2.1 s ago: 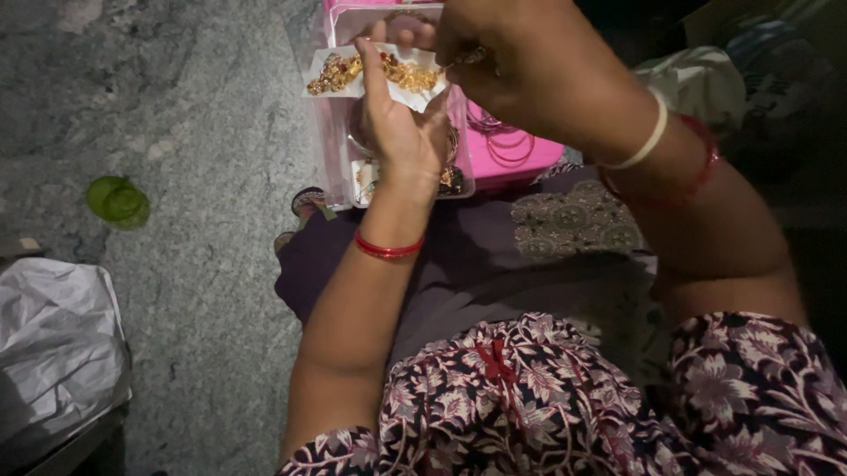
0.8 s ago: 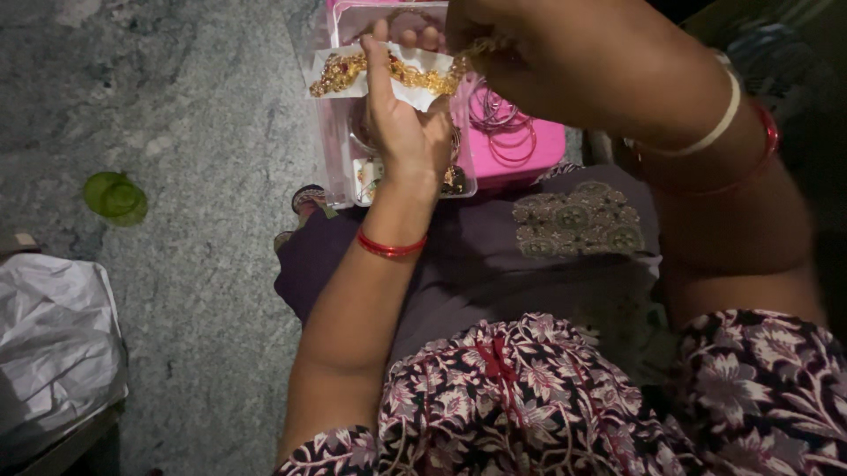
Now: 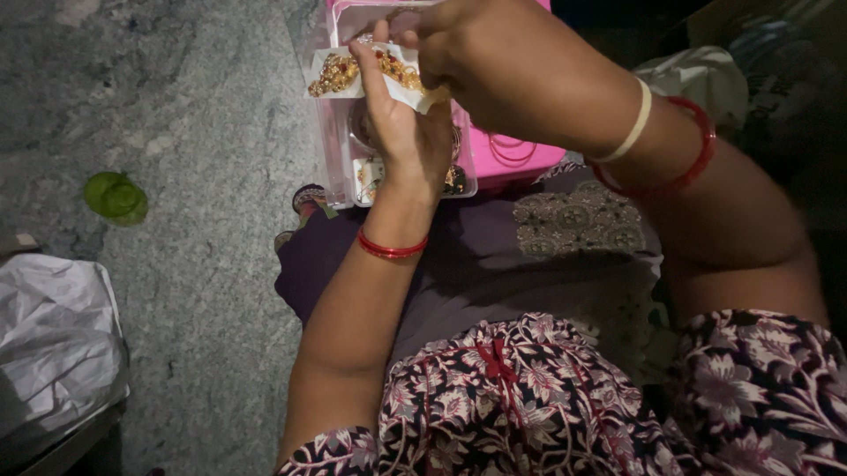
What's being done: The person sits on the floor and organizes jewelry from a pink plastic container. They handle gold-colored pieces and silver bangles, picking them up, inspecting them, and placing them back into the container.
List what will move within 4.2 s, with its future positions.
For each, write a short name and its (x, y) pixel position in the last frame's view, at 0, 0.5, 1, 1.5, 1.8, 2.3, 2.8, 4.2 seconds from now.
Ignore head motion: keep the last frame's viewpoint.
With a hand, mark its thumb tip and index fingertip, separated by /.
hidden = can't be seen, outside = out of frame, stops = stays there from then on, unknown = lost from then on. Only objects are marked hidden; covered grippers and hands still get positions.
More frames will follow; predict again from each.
gold necklace on white card: (373, 71) (376, 81) (378, 83) (374, 75) (378, 71) (400, 54) (421, 47) (425, 60)
left hand: (351, 57)/(381, 18) (342, 69)/(373, 24) (344, 72)/(370, 24) (368, 55)/(386, 16) (373, 55)/(382, 12) (462, 50)/(425, 8) (488, 70)/(459, 5) (461, 123)/(452, 90)
right hand: (440, 77)/(440, 75) (467, 91)/(476, 93) (456, 36)/(477, 68) (468, 49)/(461, 37) (492, 52)/(468, 38) (492, 82)/(483, 44) (503, 78)/(506, 82) (480, 109)/(485, 112)

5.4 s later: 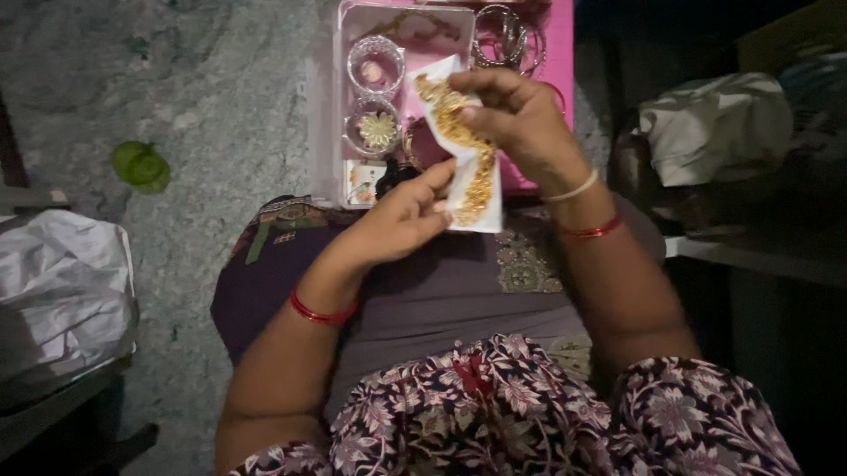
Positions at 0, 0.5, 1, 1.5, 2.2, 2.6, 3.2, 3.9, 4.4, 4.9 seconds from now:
gold necklace on white card: (463, 140) (542, 105) (534, 116) (527, 117) (525, 117) (526, 115) (526, 118) (511, 119) (514, 117) (504, 119)
bunch of ornate gold bangles: (417, 143) (417, 143) (418, 145) (428, 144) (418, 136) (417, 128) (416, 127) (413, 95) (412, 93) (423, 116)
left hand: (451, 220)/(477, 158) (404, 154)/(409, 133) (410, 173)/(417, 170) (411, 174)/(421, 166) (417, 162)/(423, 155) (418, 155)/(422, 153) (419, 156)/(424, 154) (429, 115)/(432, 104) (427, 117)/(429, 99) (432, 142)/(433, 137)
right hand: (466, 112)/(458, 79) (548, 63)/(549, 32) (538, 74)/(533, 47) (532, 74)/(522, 48) (539, 72)/(531, 47) (540, 71)/(529, 46) (538, 75)/(527, 52) (527, 76)/(513, 55) (528, 76)/(516, 51) (512, 74)/(500, 49)

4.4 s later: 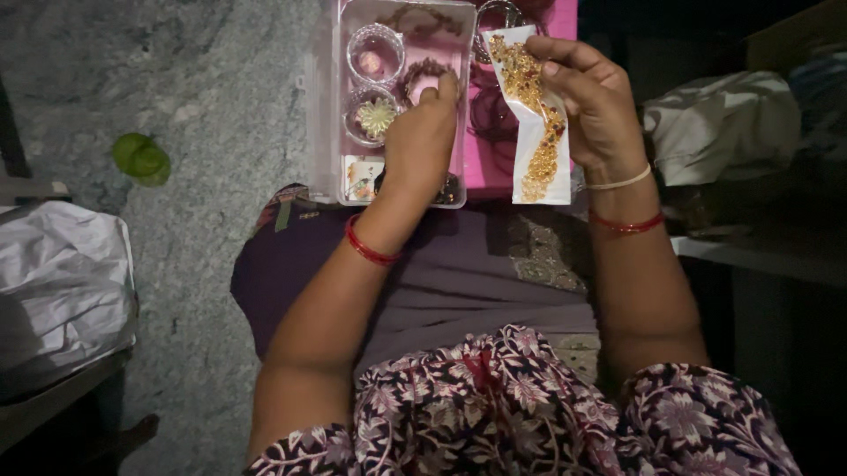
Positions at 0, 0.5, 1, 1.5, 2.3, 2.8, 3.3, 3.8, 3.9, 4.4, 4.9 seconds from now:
gold necklace on white card: (536, 115) (526, 117) (529, 112) (480, 125) (454, 126) (452, 126) (445, 145) stops
bunch of ornate gold bangles: (430, 86) (439, 109) (454, 135) (397, 110) (386, 105) (383, 85) (435, 79) (417, 76) (410, 75) (405, 74) (427, 65)
left hand: (438, 110)/(442, 91) (443, 135)/(444, 131) (449, 167)/(446, 146) (382, 148)/(385, 130) (373, 145)/(368, 124) (372, 130)/(367, 106) (419, 115)/(417, 91) (414, 102)/(419, 83) (407, 102)/(413, 85) (398, 97)/(405, 91) (437, 101)/(435, 88)
right hand: (547, 70)/(535, 44) (531, 68)/(519, 41) (529, 67)/(519, 37) (486, 98)/(481, 57) (449, 162)/(447, 136) (452, 175)/(446, 162) (524, 97)/(524, 93) (541, 108)/(550, 110) (542, 114)/(551, 113) (546, 119)/(553, 115) (544, 112)/(552, 107)

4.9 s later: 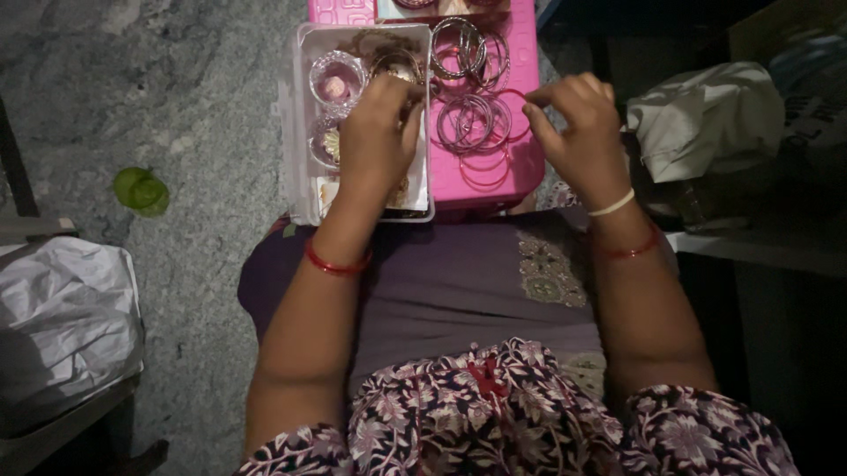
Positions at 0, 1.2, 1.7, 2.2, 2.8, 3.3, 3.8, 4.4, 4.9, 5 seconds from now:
stack of studded silver bangles: (457, 49) (457, 49) (457, 49) (457, 49) (457, 49) (471, 55) (485, 47) (465, 89) (451, 106) (459, 113)
bunch of thin dark silver bangles: (488, 61) (489, 61) (498, 59) (515, 40) (387, 88) (403, 101) (400, 96) (430, 101) (437, 108) (446, 115)
left hand: (421, 106)/(418, 95) (437, 117)/(437, 106) (437, 119)/(438, 107) (447, 119)/(442, 80) (413, 91)/(384, 41) (376, 83)/(381, 41) (372, 87)/(379, 42) (418, 96)/(416, 47) (401, 93)/(435, 52) (408, 94)/(443, 52)
right hand: (524, 109)/(532, 104) (465, 86)/(492, 70) (483, 81)/(493, 63) (499, 67)/(520, 45) (481, 77)/(502, 50) (466, 91)/(473, 71) (476, 84)/(481, 59) (470, 114)/(485, 102) (476, 131)/(487, 116) (501, 111)/(510, 108)

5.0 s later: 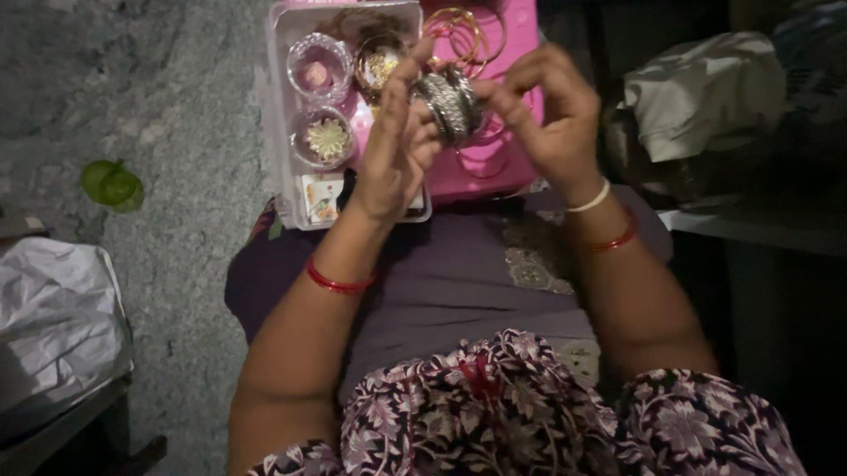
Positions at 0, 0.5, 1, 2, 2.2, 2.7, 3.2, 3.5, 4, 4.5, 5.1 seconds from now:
stack of studded silver bangles: (449, 104) (470, 125) (474, 125) (467, 125) (468, 126) (466, 124) (452, 112) (451, 109) (456, 106) (455, 108) (460, 116)
bunch of thin dark silver bangles: (434, 110) (489, 125) (495, 125) (487, 125) (488, 126) (485, 124) (467, 108) (465, 107) (469, 101) (469, 103) (474, 111)
thin shiny metal bangle: hidden hidden hidden hidden hidden (500, 124) (510, 114) (519, 135) (479, 167) (474, 202) (456, 190)
left hand: (393, 85)/(431, 36) (477, 151)/(455, 49) (477, 149)/(453, 57) (477, 155)/(451, 60) (476, 154)/(452, 60) (467, 153)/(446, 57) (468, 149)/(443, 54) (494, 163)/(443, 57) (513, 186)/(451, 64) (512, 186)/(449, 61) (503, 207)/(451, 67)
right hand: (494, 101)/(504, 97) (478, 185)/(472, 82) (482, 175)/(472, 83) (484, 178)/(483, 86) (483, 179)/(482, 86) (485, 177)/(485, 84) (496, 167)/(501, 72) (503, 189)/(512, 89) (475, 223)/(485, 121) (505, 203)/(510, 107) (563, 74)/(553, 73)

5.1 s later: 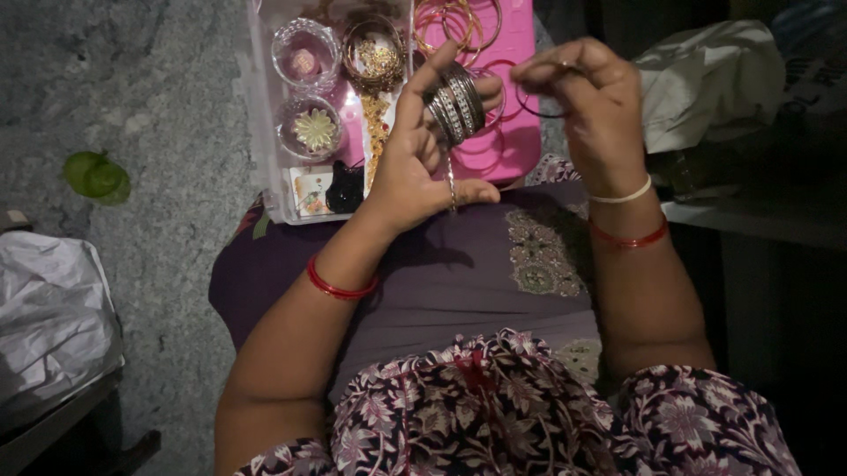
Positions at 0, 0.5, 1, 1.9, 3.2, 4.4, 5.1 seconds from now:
stack of studded silver bangles: (455, 106) (454, 104) (458, 103) (429, 92) (453, 118) (483, 85) (488, 83)
bunch of thin dark silver bangles: (470, 100) (470, 98) (477, 95) (508, 84) (566, 134) (551, 155) (555, 155)
thin shiny metal bangle: (451, 182) (448, 184) (441, 194) (438, 186) (419, 196) (401, 198) (419, 182)
left hand: (499, 200)/(447, 55) (494, 203)/(444, 55) (493, 202)/(445, 57) (489, 173)/(447, 59) (477, 150)/(469, 68) (444, 158)/(435, 52) (464, 131)/(438, 55)
right hand: (560, 65)/(551, 63) (501, 127)/(500, 100) (495, 118)/(493, 106) (521, 123)/(533, 120) (557, 89)/(569, 75) (491, 131)/(491, 122) (496, 134)/(494, 119)

